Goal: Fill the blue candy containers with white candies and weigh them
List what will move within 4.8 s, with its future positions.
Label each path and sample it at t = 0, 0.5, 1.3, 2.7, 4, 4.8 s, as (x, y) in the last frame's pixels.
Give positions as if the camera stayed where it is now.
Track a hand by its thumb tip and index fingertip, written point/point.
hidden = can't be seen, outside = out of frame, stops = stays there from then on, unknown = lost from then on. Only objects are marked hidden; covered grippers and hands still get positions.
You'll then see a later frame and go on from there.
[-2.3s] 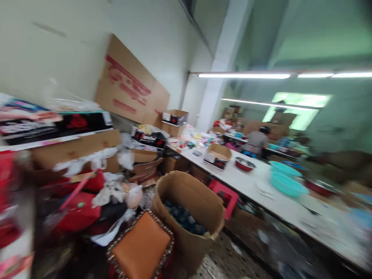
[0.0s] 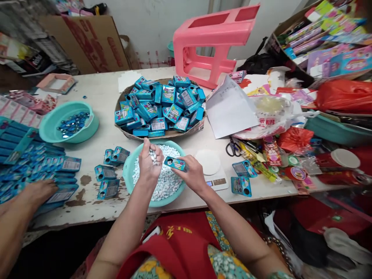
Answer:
blue candy container: (175, 164) (173, 164) (212, 159) (206, 156) (213, 156) (220, 156)
left hand: (147, 138)/(153, 150) (152, 137)/(158, 150) (148, 156)/(150, 157) (184, 133)/(187, 146) (179, 150)/(175, 154) (193, 117)/(187, 110)
right hand: (173, 170)/(176, 160) (168, 168)/(172, 158) (211, 160)/(216, 154) (203, 159)/(206, 153) (210, 157)/(214, 153) (258, 178)/(260, 174)

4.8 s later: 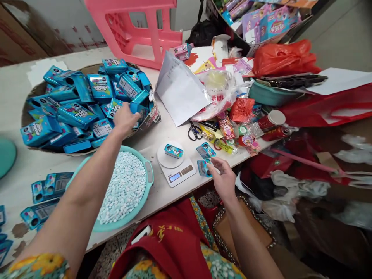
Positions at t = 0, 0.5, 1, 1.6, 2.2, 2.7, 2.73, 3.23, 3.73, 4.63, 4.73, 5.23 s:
blue candy container: (173, 151) (173, 151) (172, 152) (140, 165) (117, 179) (122, 173) (122, 173) outside (15, 178) (7, 188) stops
blue candy container: (137, 112) (178, 171) (165, 149) (156, 133) (156, 133) (156, 133) (156, 133) (156, 133) (152, 133) (150, 176) (146, 180) (118, 180)
left hand: (137, 114)/(128, 106) (159, 173)/(158, 162) unknown
right hand: (209, 165)/(211, 159) (191, 176)/(191, 164) (173, 157)/(180, 146) (139, 170)/(139, 158) (114, 186)/(113, 175) (117, 182)/(120, 169) (117, 182)/(120, 169) (158, 136)/(164, 130) (154, 130)/(161, 129) (144, 179)/(151, 166) (141, 178)/(148, 170) (112, 188)/(119, 175)

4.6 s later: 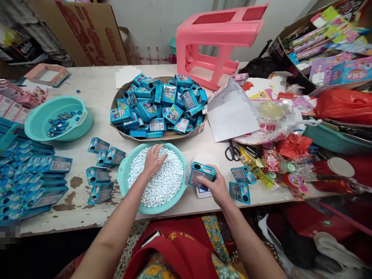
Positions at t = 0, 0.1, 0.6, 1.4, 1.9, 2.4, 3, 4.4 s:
blue candy container: (202, 175) (197, 178) (177, 169) (161, 175) (161, 173) (160, 170) (183, 171) (167, 172)
left hand: (168, 155)/(165, 147) (174, 154)/(170, 150) (157, 157)/(157, 162) (143, 153)/(145, 161) (138, 151)/(144, 159) (135, 151)/(144, 160) (169, 165)/(165, 163) (147, 150)/(150, 159)
right hand: (199, 176)/(203, 167) (196, 175)/(199, 170) (172, 174)/(178, 165) (155, 179)/(158, 170) (154, 178)/(157, 169) (155, 178)/(159, 167) (177, 176)/(182, 167) (163, 178)/(164, 169)

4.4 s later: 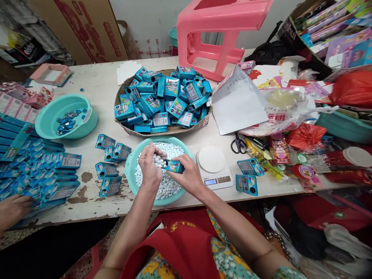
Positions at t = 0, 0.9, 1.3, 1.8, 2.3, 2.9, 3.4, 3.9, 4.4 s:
blue candy container: (173, 166) (170, 166) (171, 162) (217, 155) stops
blue candy container: hidden hidden hidden (167, 113) (182, 106) (204, 168) (253, 179) (174, 167) (171, 162)
left hand: (153, 144)/(156, 152) (156, 141)/(158, 149) (153, 139)/(155, 144) (174, 117)/(171, 109) (183, 112)/(178, 102) (171, 149)/(169, 145) (177, 158)/(174, 158) (157, 148)/(156, 151) (157, 141)/(156, 144)
right hand: (170, 171)/(170, 162) (168, 169)/(167, 160) (170, 169)/(172, 157) (218, 155)/(221, 150) (228, 159)/(237, 148) (198, 173)/(200, 163) (252, 175)/(252, 169) (172, 172)/(172, 163) (170, 167)/(170, 159)

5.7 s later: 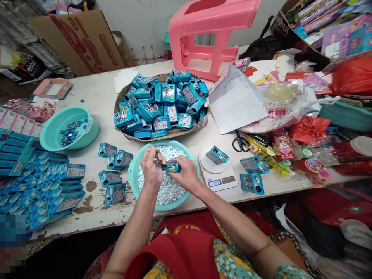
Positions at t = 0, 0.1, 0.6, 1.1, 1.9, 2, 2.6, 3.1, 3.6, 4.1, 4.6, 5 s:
blue candy container: (171, 167) (175, 167) (192, 166) (176, 169) (171, 169) (170, 168) (172, 169) (207, 198) (235, 196) (237, 193) (241, 194) (247, 198)
left hand: (153, 147)/(158, 151) (150, 147)/(156, 150) (181, 158)/(177, 157) (154, 154)/(156, 157) (151, 149)/(156, 156) (151, 149)/(156, 156) (152, 145)/(156, 152) (165, 151)/(164, 155) (177, 163)/(176, 163) (201, 148)/(200, 150) (220, 146)/(224, 147) (210, 142)/(211, 140)
right hand: (169, 172)/(169, 163) (174, 173)/(175, 163) (189, 173)/(192, 162) (173, 175)/(174, 166) (167, 175)/(169, 165) (167, 175)/(168, 165) (168, 174)/(169, 164) (204, 207)/(206, 193) (232, 199)/(234, 191) (234, 197)/(236, 188) (238, 198)/(241, 190) (243, 201)/(247, 194)

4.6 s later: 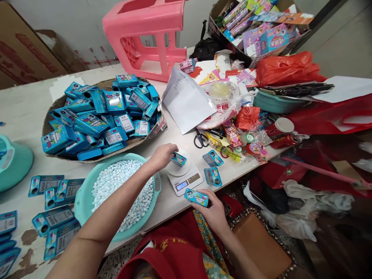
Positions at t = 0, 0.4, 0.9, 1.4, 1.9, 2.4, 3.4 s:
blue candy container: (196, 198) (203, 199) (201, 203) (197, 198) (195, 198) (204, 195) (203, 196)
left hand: (172, 153)/(177, 152) (161, 151)/(163, 148) (171, 158)/(173, 153) (133, 181)/(132, 180) (147, 166)/(146, 168) (173, 154)/(178, 154) (182, 155)/(181, 155)

